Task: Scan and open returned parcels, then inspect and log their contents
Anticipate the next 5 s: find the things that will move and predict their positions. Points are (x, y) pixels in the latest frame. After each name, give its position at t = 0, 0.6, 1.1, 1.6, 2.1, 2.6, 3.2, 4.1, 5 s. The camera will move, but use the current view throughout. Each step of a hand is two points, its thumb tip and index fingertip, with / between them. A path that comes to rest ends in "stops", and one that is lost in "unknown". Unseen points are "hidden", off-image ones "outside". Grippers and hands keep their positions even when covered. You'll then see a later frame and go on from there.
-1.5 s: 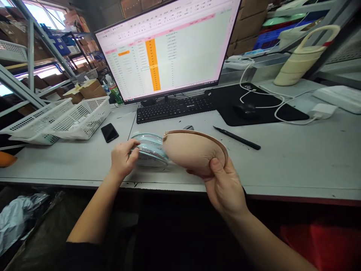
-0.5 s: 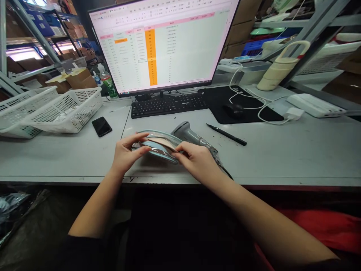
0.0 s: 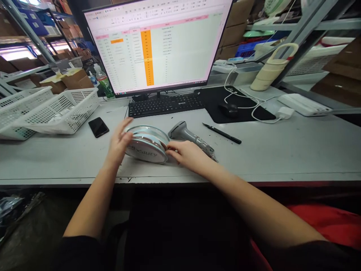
light blue oval zip case: (147, 145) (148, 146) (140, 136) (142, 139) (142, 147) (147, 158) (147, 168) (144, 165) (144, 158)
left hand: (126, 130)/(127, 120) (142, 146)/(138, 128) (121, 137)/(129, 131) (129, 142)/(130, 138) (130, 148)/(125, 142) (130, 152)/(134, 148) (129, 151)/(132, 149) (126, 151)/(132, 149) (126, 150)/(130, 146)
right hand: (169, 149)/(167, 151) (173, 159)/(171, 162) (163, 150)/(162, 148) (159, 153)/(162, 156) (174, 152)/(183, 163) (174, 162)/(171, 166) (178, 167)/(175, 169) (155, 191)/(155, 165) (171, 169)/(163, 167)

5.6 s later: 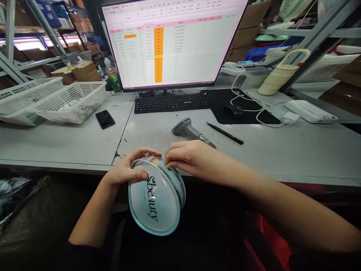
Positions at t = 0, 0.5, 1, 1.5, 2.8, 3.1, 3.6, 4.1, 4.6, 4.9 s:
light blue oval zip case: (156, 194) (137, 157) (158, 150) stops
left hand: (148, 178)/(152, 154) (129, 136)/(131, 128) (152, 120)/(152, 117) (148, 115)/(150, 116) (149, 116)/(151, 115) (152, 110)/(153, 111) (158, 114)/(158, 117) (159, 116)/(161, 118) stops
right hand: (168, 164)/(168, 170) (221, 107)/(221, 100) (227, 108)/(232, 103) (229, 110)/(231, 106) (228, 108)/(232, 104) (228, 108)/(231, 104) stops

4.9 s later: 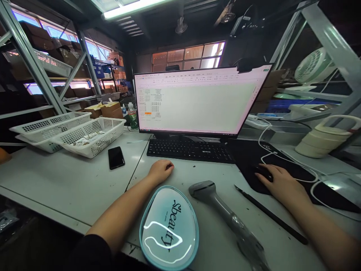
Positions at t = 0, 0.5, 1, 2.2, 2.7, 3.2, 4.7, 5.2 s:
left hand: (172, 168)/(174, 168) (173, 167)/(168, 159) (167, 158)/(159, 148) (168, 158)/(163, 147) (166, 156)/(159, 143) (172, 162)/(167, 151) (169, 159)/(167, 150) (171, 155)/(173, 151)

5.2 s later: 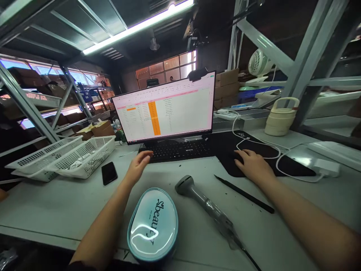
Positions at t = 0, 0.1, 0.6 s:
light blue oval zip case: (153, 224) (153, 224) (140, 239)
black computer mouse: (239, 157) (238, 158) (244, 150)
left hand: (150, 159)/(154, 156) (163, 196)/(165, 180) (127, 214)/(122, 199)
right hand: (236, 158)/(236, 152) (235, 159)/(235, 153) (237, 149)/(245, 139)

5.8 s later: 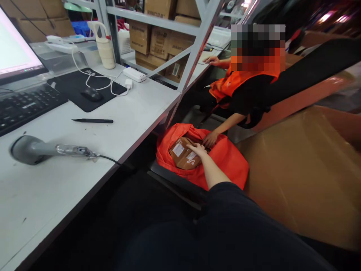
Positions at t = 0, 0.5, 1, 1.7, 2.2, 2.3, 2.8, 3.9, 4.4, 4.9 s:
brown cardboard parcel with white label: (186, 154) (150, 160) outside outside outside outside outside outside outside outside
grey barcode scanner: (48, 150) (48, 150) (21, 143) outside hidden hidden (55, 143) stops
slim black craft knife: (93, 120) (93, 120) (93, 120) (93, 120) (93, 120) (93, 120) hidden hidden (71, 105) outside

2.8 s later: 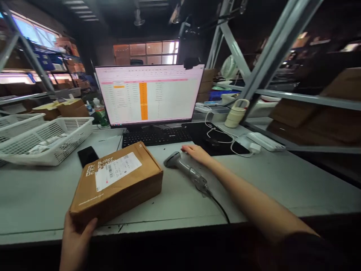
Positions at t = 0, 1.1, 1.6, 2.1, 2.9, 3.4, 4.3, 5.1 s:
brown cardboard parcel with white label: (117, 183) (119, 182) (120, 182) (122, 182) (123, 191) (125, 200) (131, 215) (131, 212)
slim black craft knife: hidden hidden (212, 153) (159, 166) (171, 172) (176, 177) (165, 231) (169, 216)
left hand: (97, 209)/(80, 198) (89, 210)/(74, 195) (81, 206)/(76, 184) (80, 197)/(77, 188) (89, 200)/(66, 185) (166, 235)/(151, 202) (141, 224)/(145, 203) (140, 226)/(146, 205)
right hand: (183, 149)/(181, 152) (192, 147)/(187, 141) (210, 155)/(206, 154) (153, 158)/(152, 164) (168, 155)/(164, 158) (171, 165)/(165, 169) (180, 227)/(161, 223) (181, 215)/(167, 206)

